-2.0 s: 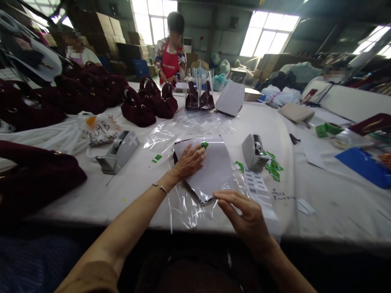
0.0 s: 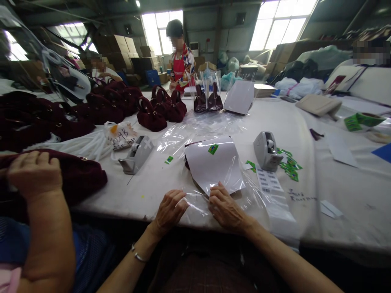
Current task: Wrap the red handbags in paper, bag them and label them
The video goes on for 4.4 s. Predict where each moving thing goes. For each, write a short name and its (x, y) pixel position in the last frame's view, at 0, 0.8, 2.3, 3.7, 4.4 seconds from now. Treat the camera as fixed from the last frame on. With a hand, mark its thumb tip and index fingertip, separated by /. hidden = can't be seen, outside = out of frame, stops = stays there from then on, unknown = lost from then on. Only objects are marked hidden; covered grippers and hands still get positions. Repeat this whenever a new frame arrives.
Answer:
left hand: (185, 203)/(187, 202) (181, 202)/(185, 200) (205, 171)/(205, 172) stops
right hand: (212, 207)/(208, 206) (214, 206)/(205, 204) (219, 198)/(213, 194) (281, 162)/(282, 167) (217, 169)/(219, 170)

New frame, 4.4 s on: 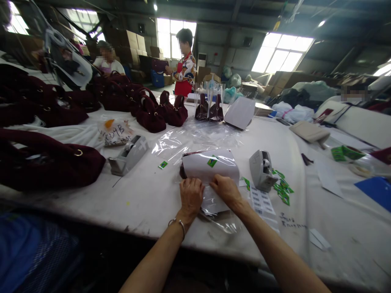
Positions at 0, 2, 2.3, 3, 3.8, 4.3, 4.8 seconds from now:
left hand: (203, 185)/(201, 186) (201, 183)/(201, 186) (201, 184)/(201, 186) (203, 185)/(201, 185) (201, 185)/(199, 177) (191, 176)/(187, 154) (188, 179)/(190, 180)
right hand: (213, 183)/(214, 185) (275, 175)/(276, 179) unknown

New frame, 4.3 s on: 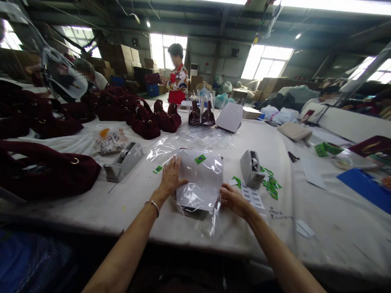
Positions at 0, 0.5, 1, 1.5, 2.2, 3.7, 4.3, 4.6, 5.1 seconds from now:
red handbag wrapped in white paper and clear plastic bag: (199, 180) (195, 179) (194, 179) (195, 181) (192, 178) (191, 177) (192, 177) (192, 180) (189, 179)
left hand: (185, 178)/(180, 157) (182, 180)/(184, 181) (185, 197)/(182, 195) (186, 203)/(185, 193) (177, 190)/(177, 195) (180, 194)/(178, 195) (178, 196)/(181, 199) (179, 193)/(180, 197) (180, 192)/(181, 194)
right hand: (218, 188)/(216, 187) (198, 208)/(191, 206) (196, 237)/(189, 235) (201, 246)/(196, 247) (190, 186)/(189, 191) (187, 198)/(176, 193) (188, 194)/(181, 190) (260, 174)/(261, 170) (257, 168)/(259, 170)

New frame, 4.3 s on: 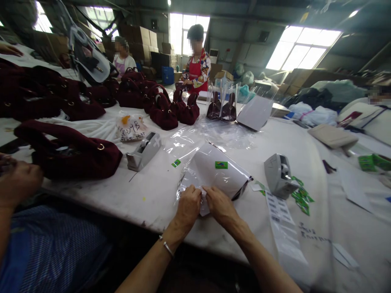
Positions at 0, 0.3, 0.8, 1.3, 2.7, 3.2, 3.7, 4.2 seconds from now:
left hand: (198, 194)/(200, 198) (199, 191)/(200, 196) (202, 192)/(201, 193) (201, 191)/(201, 193) (198, 193)/(200, 196) (198, 193)/(200, 196) (189, 205)/(187, 197) (187, 200)/(188, 200)
right hand: (210, 195)/(202, 189) (300, 187)/(300, 182) (288, 176)/(290, 179) (297, 179)/(300, 185) (205, 182)/(194, 166) (200, 183)/(196, 176) (203, 188)/(196, 183) (283, 170)/(281, 167)

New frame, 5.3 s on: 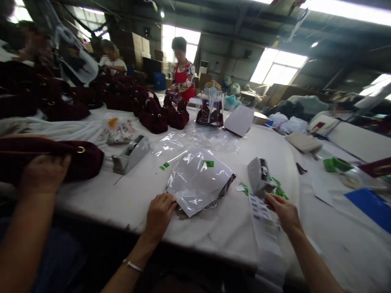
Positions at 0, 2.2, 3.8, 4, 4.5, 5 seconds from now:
left hand: (173, 202)/(174, 202) (179, 200)/(177, 198) (172, 198)/(170, 199) (163, 205)/(165, 201) (171, 231)/(177, 208) (193, 176)/(192, 162)

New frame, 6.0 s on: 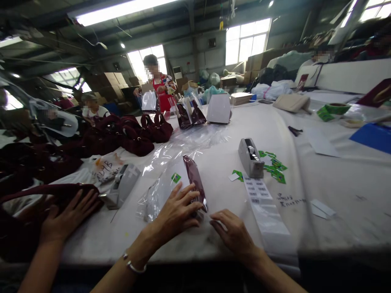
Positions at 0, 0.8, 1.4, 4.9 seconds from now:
left hand: (199, 220)/(202, 207) (189, 185)/(183, 171) (188, 175)/(182, 168) (195, 175)/(198, 181)
right hand: (213, 222)/(210, 219) (204, 246)/(198, 239) (205, 160)/(203, 158) (253, 172)/(256, 176)

